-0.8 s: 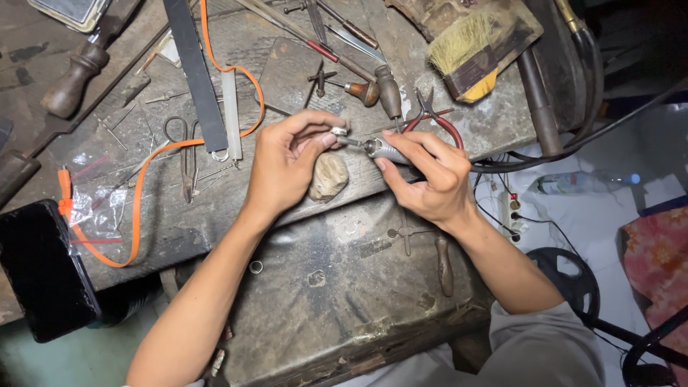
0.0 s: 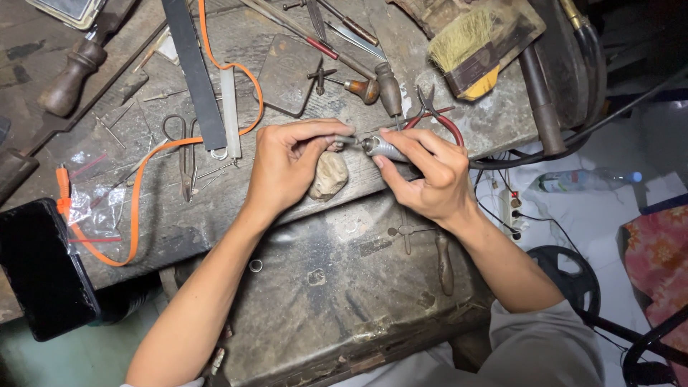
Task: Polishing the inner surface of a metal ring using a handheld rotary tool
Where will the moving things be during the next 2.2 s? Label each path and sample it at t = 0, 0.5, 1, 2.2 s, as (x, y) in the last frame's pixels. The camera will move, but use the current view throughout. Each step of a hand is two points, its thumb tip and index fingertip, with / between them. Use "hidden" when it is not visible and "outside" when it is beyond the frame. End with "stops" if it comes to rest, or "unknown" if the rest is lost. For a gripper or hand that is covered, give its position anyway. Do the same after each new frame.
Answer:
small silver ring: (337, 142) (333, 136) (301, 139) (342, 213)
silver rotary tool handpiece: (393, 151) (394, 154) (385, 167) (391, 160)
left hand: (333, 138)/(350, 128) (333, 135)/(340, 118) (306, 147)/(296, 112) (338, 220)/(331, 194)
right hand: (378, 152)/(380, 134) (378, 154)/(380, 136) (369, 168)/(374, 152) (345, 226)/(344, 214)

